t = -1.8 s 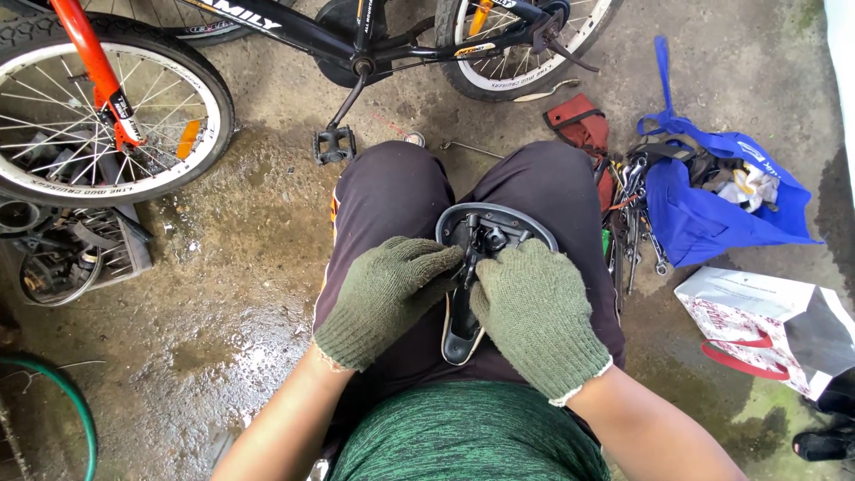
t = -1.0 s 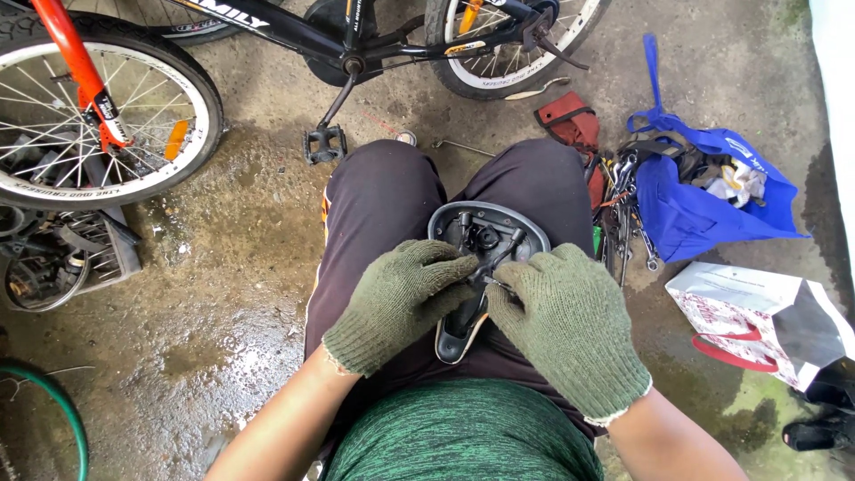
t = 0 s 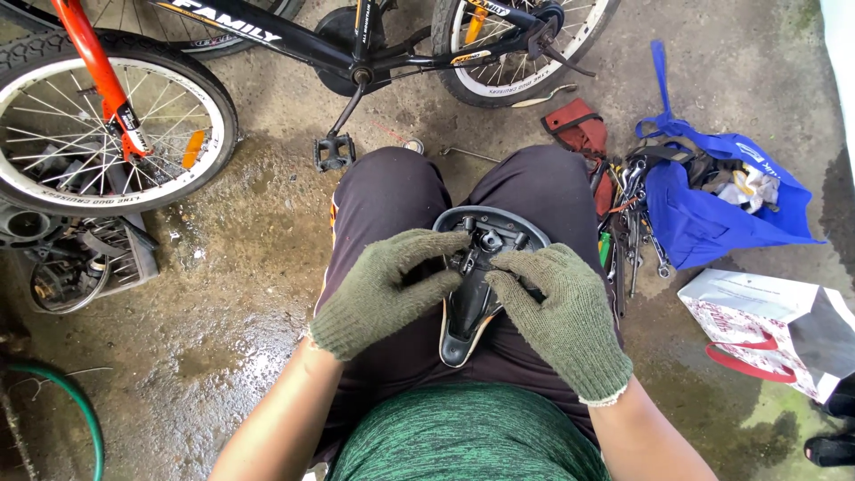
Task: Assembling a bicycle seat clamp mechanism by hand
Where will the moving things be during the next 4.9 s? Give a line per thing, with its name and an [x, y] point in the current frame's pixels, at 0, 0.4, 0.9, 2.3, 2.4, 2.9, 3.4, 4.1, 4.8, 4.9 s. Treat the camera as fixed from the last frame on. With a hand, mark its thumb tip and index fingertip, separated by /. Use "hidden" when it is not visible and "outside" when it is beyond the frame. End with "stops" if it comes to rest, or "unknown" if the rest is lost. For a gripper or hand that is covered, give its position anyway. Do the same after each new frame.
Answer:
black metal seat clamp: [489, 246] [489, 246] [489, 246] [494, 256] [494, 258] [487, 267] [485, 270] [481, 272] [497, 270] [502, 267]
clamp bolt with plate: [470, 265] [463, 256] [465, 264] hidden hidden hidden hidden hidden [453, 251] [450, 251]
left hand: [460, 287]/[465, 249] [451, 273]/[457, 245] [459, 278]/[462, 252] [452, 279]/[461, 249] [454, 279]/[461, 250] [465, 276]/[466, 248] [470, 274]/[471, 247] [464, 265]/[465, 243] [427, 256]/[441, 232] [426, 259]/[440, 236]
right hand: [493, 283]/[499, 263] [481, 272]/[483, 251] [482, 280]/[481, 256] [463, 286]/[467, 224] [467, 289]/[470, 225] [469, 292]/[470, 231] [461, 292]/[470, 248] [460, 298]/[464, 242] [467, 289]/[480, 229] [469, 288]/[486, 231]

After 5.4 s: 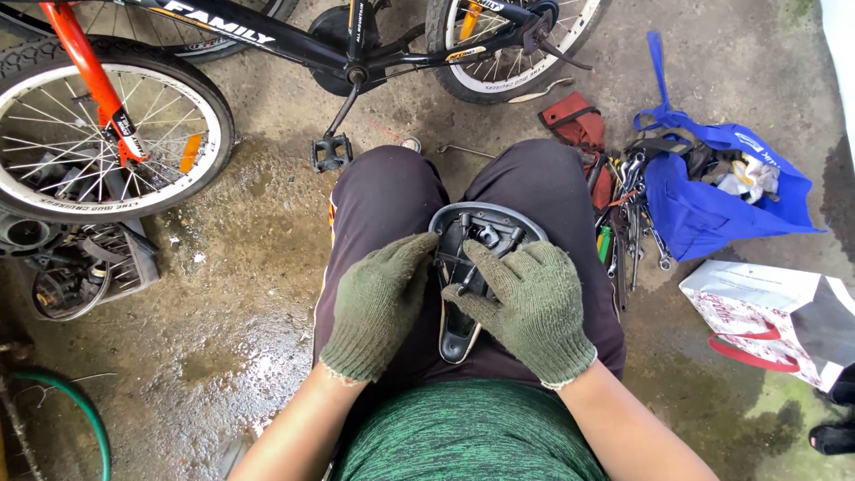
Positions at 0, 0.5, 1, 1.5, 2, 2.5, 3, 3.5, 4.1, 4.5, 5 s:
black bicycle saddle: [474, 269] [473, 268] [473, 270] [472, 272] [471, 273] [468, 272] [485, 264] [498, 263] stops
black metal seat clamp: [478, 278] [472, 279] [470, 273] [476, 272] [478, 273] [479, 273] [493, 277] [507, 275] [509, 274] [516, 274] [517, 269]
left hand: [427, 267]/[434, 242] [404, 268]/[412, 232] [408, 270]/[415, 236] [410, 278]/[420, 233] [419, 292]/[432, 250] [437, 285]/[455, 258] [453, 278]/[472, 248] [468, 273]/[484, 245] [466, 287]/[485, 232] [488, 283]/[496, 232] [493, 279]/[495, 253]
right hand: [457, 284]/[467, 254] [453, 292]/[459, 245] [459, 291]/[464, 241] [462, 284]/[469, 234] [471, 283]/[478, 241] [478, 265]/[487, 233] [477, 296]/[488, 249] [491, 286]/[503, 245] [492, 285]/[505, 244] [502, 291]/[514, 248] [498, 283]/[510, 242]

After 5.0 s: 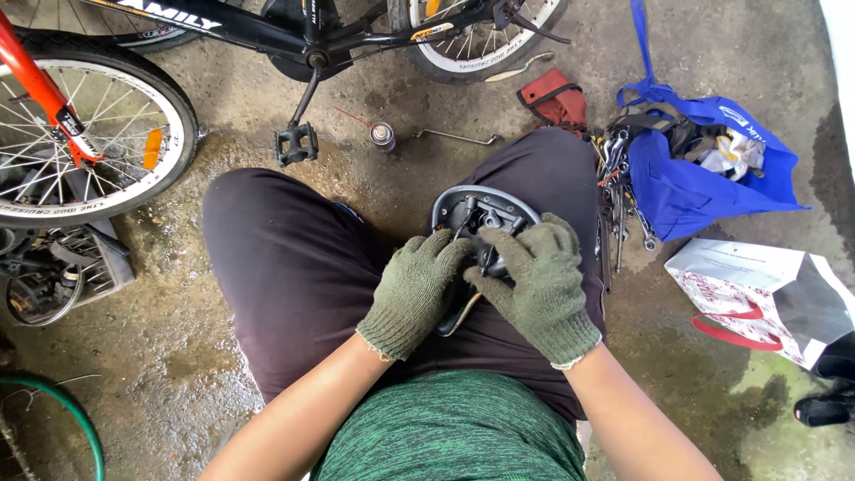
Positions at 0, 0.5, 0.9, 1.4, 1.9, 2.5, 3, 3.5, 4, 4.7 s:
black bicycle saddle: [474, 250] [417, 225] [421, 227] [422, 224] [336, 193] [362, 225] [410, 238] [415, 242] [414, 241] [423, 233]
black metal seat clamp: [493, 261] [490, 226] [453, 223] [455, 218] [514, 169] [433, 211] [443, 240] [448, 242] stops
left hand: [468, 271]/[471, 244] [398, 237]/[409, 215] [405, 244]/[414, 213] [405, 243]/[415, 208] [317, 222]/[325, 189] [347, 250]/[348, 224] [401, 258]/[404, 211] [384, 275]/[399, 213] [386, 272]/[408, 224] [416, 282]/[425, 239]
right hand: [474, 275]/[484, 233] [458, 240]/[483, 194] [439, 243]/[447, 195] [442, 242]/[449, 185] [479, 184]/[505, 137] [396, 237]/[414, 174] [422, 250]/[428, 211] [426, 252]/[438, 212] stops

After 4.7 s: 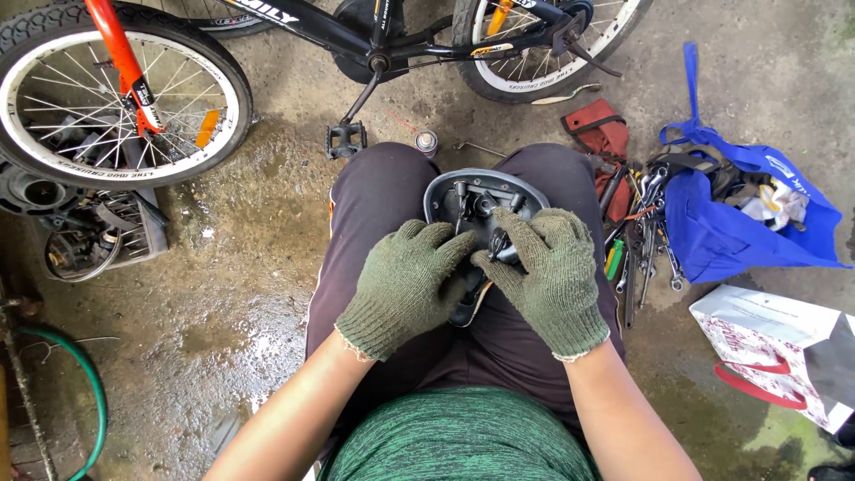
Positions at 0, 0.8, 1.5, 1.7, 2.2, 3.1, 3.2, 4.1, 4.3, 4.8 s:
black metal seat clamp: [504, 246] [502, 247] [495, 243] [497, 244] [499, 246] [504, 245] [504, 245] [492, 253] [491, 252] [484, 253]
left hand: [461, 281]/[476, 239] [470, 258]/[463, 239] [465, 265]/[466, 247] [461, 267]/[465, 251] [449, 282]/[470, 252] [436, 267]/[460, 240] [435, 268]/[457, 242] [425, 255]/[443, 226] [434, 253]/[446, 221] [451, 261]/[471, 234]
right hand: [480, 251]/[497, 213] [480, 263]/[496, 215] [476, 258]/[482, 208] [484, 257]/[486, 211] [486, 261]/[488, 211] [489, 269]/[489, 213] [494, 258]/[493, 208] [486, 264]/[488, 210] [477, 273]/[482, 214] [465, 273]/[469, 214]

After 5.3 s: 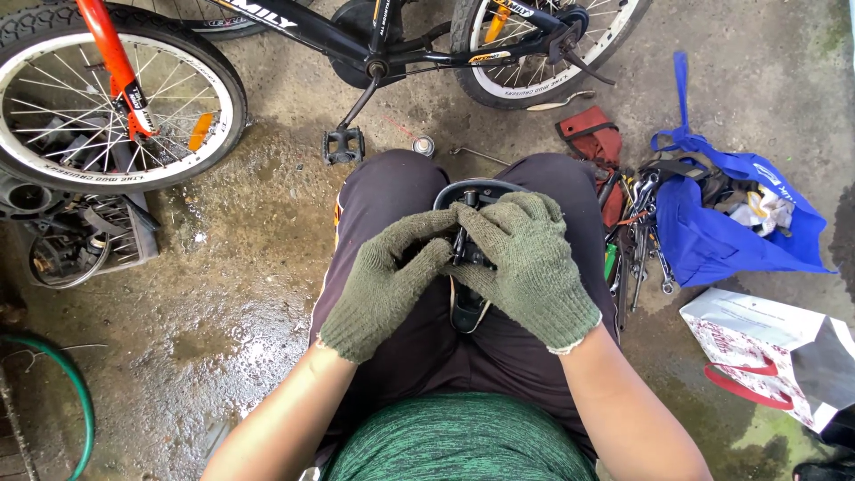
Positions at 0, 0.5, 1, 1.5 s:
black metal seat clamp: [469, 247] [475, 229] [475, 229] [471, 237]
left hand: [453, 246]/[457, 220] [455, 234]/[441, 178] [457, 238]/[444, 177] [463, 227]/[459, 186]
right hand: [452, 270]/[456, 207] [457, 255]/[456, 187] [451, 256]/[453, 192] [448, 252]/[445, 200]

